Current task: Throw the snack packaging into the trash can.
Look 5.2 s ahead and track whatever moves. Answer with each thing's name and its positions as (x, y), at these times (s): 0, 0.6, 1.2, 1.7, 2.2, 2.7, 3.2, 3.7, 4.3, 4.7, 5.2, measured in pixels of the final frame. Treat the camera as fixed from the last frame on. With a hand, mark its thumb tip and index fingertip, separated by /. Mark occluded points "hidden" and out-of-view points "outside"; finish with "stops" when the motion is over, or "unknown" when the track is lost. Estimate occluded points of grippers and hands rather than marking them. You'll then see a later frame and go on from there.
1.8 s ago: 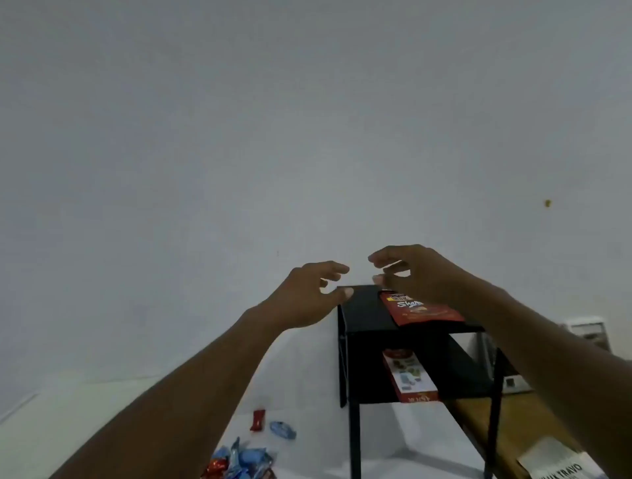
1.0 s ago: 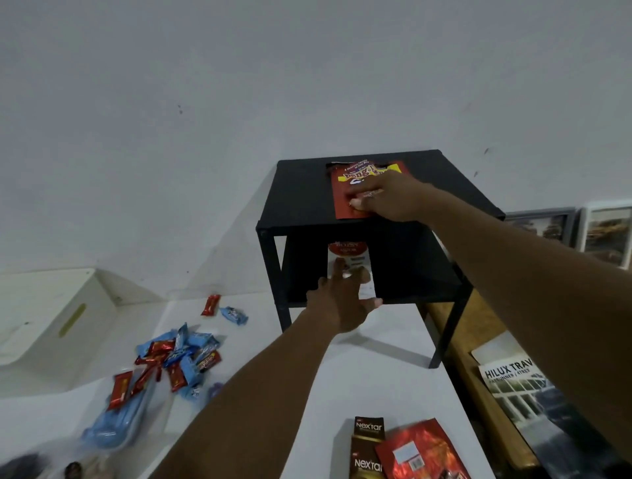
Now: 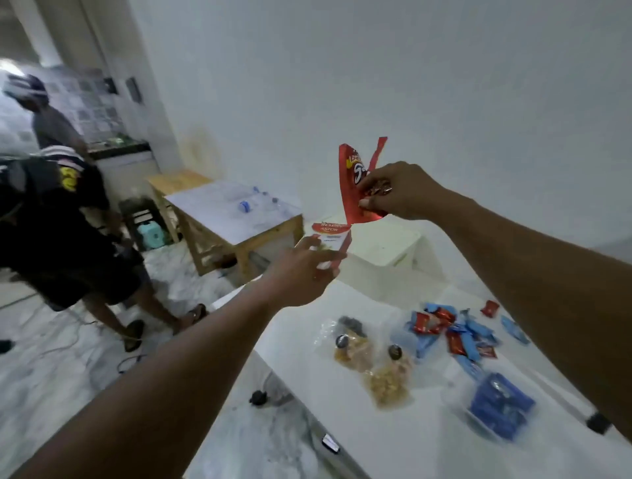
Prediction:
red snack pouch with yellow logo: (357, 184) (166, 471) outside outside outside outside outside outside outside outside hidden
red and white snack box: (329, 242) outside hidden hidden hidden hidden hidden hidden hidden hidden hidden
brown Nextar box: outside outside outside outside outside outside outside (457, 337) (101, 468) outside outside
shiny red pouch with barcode label: outside outside outside outside outside outside outside (541, 409) (169, 420) outside outside
left hand: (336, 265)/(343, 257) outside outside (215, 377)/(220, 366) (557, 461)/(563, 436) outside outside (484, 409)/(494, 392) (106, 464)/(112, 450) outside outside
right hand: (362, 207)/(357, 194) (114, 477)/(115, 475) outside (236, 369)/(231, 364) outside/(612, 467) outside outside (558, 451)/(553, 419) (156, 438)/(156, 423) outside (139, 467)/(145, 467)

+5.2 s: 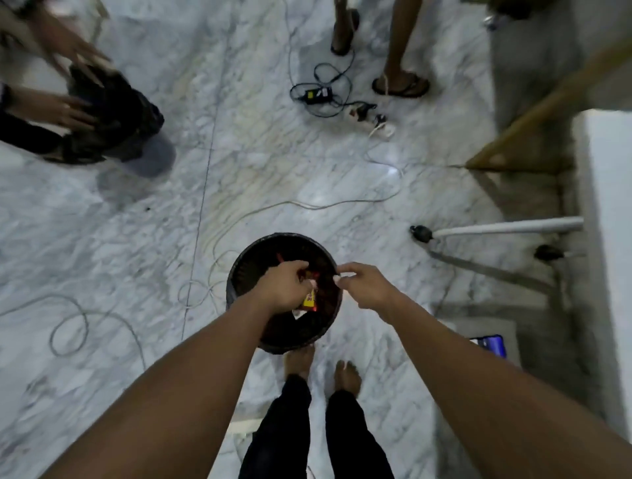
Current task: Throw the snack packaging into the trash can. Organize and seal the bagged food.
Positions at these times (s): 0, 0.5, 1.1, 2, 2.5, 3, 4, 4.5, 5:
left hand: (315, 282)/(309, 263) outside outside unknown
right hand: (334, 276)/(335, 272) outside outside unknown

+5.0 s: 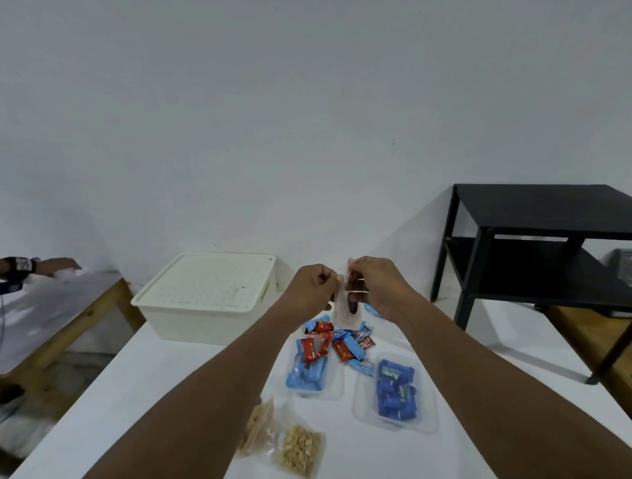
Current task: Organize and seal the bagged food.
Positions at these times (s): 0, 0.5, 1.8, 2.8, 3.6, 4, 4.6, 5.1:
clear bag of pale pink snacks: (348, 302) (323, 268) (315, 287) stops
clear bag of small yellow snacks: (299, 446) hidden hidden (292, 454) (309, 334) (303, 298) (294, 275) (290, 275)
left hand: (338, 277)/(339, 284) (300, 266)/(305, 269) (304, 284)/(303, 277) (257, 448)/(260, 441) (292, 299)/(291, 303) (291, 265)/(291, 270) (287, 249)/(288, 251) (289, 247)/(290, 252)
right hand: (350, 262)/(348, 272) (329, 240)/(327, 240) (323, 286)/(324, 285) (297, 462)/(294, 442) (321, 289)/(323, 294) (306, 261)/(312, 270) (305, 246)/(307, 251) (294, 245)/(298, 250)

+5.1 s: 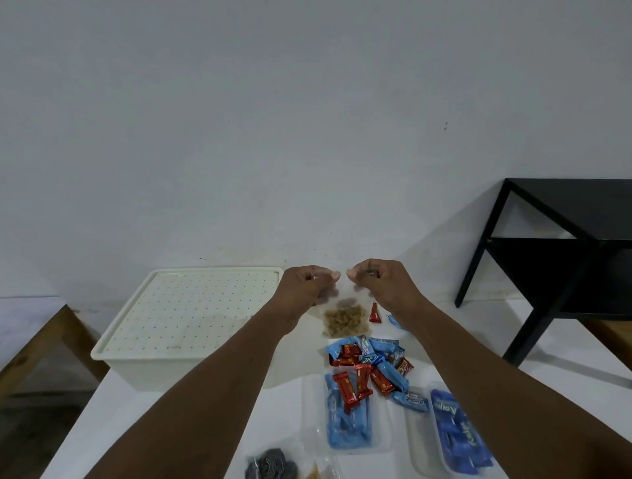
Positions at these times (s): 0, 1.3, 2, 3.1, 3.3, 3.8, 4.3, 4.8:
clear bag of small yellow snacks: (345, 313) (338, 309) (335, 304) (350, 315) (355, 316) (356, 316) (360, 299) (362, 310)
left hand: (338, 273)/(335, 278) (335, 279)/(335, 286) (326, 271)/(333, 281) (340, 300)/(341, 287) (344, 305)/(348, 293) (351, 313)/(348, 299) (353, 313)/(343, 302) (288, 449)/(283, 439)
right hand: (348, 270)/(349, 276) (345, 257)/(344, 267) (340, 268)/(335, 259) (364, 294)/(357, 286) (371, 299)/(361, 291) (369, 300)/(362, 292) (374, 291)/(368, 287) (327, 459)/(323, 447)

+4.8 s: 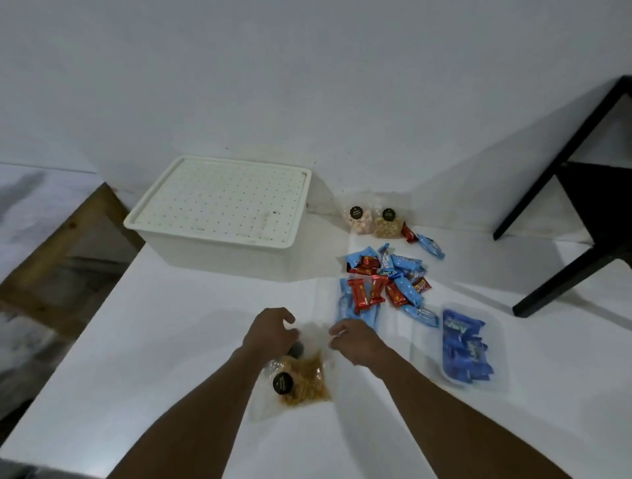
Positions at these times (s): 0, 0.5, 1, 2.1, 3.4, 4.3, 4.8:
clear bag of orange chips: (299, 381) (305, 379) (352, 355) (363, 218) (339, 217) (358, 214) (359, 214)
left hand: (297, 330)/(293, 322) (267, 386)/(260, 371) (347, 327)/(343, 302) (356, 156)/(355, 169) (354, 168)/(349, 172) (351, 163)/(348, 170) (351, 163)/(348, 189)
right hand: (331, 344)/(329, 335) (328, 390)/(321, 370) (361, 328)/(365, 323) (394, 165)/(390, 186) (363, 170)/(364, 176) (392, 164)/(388, 171) (385, 160)/(379, 167)

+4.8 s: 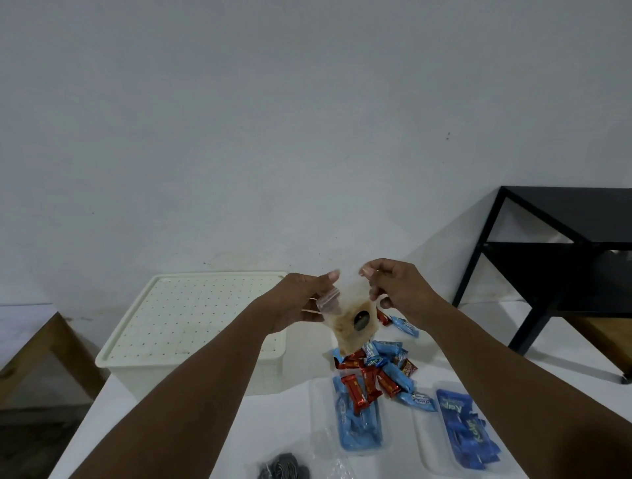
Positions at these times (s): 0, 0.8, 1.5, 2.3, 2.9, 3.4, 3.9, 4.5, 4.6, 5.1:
clear bag of orange chips: (353, 318) (370, 314) (353, 283) (336, 287) (339, 321) (339, 321) (339, 321) (339, 321) (339, 321) hidden
clear bag of dark cookies: (284, 467) (284, 467) (284, 467) (284, 467) (284, 467) (284, 467) outside (350, 379) (354, 370) (357, 356)
left hand: (341, 278)/(339, 297) (354, 288)/(353, 289) (336, 293)/(339, 289) (325, 307)/(327, 298) (327, 425)/(325, 416) outside/(308, 452) (318, 467)/(314, 466) (345, 338)/(342, 338) (351, 332)/(349, 335) (366, 310)/(360, 317)
right hand: (366, 270)/(360, 275) (373, 268)/(369, 262) (368, 275)/(377, 274) (353, 298)/(350, 293) (347, 416)/(346, 427) outside (329, 478)/(337, 470) (363, 345)/(372, 345) (366, 338)/(373, 339) (379, 316)/(385, 325)

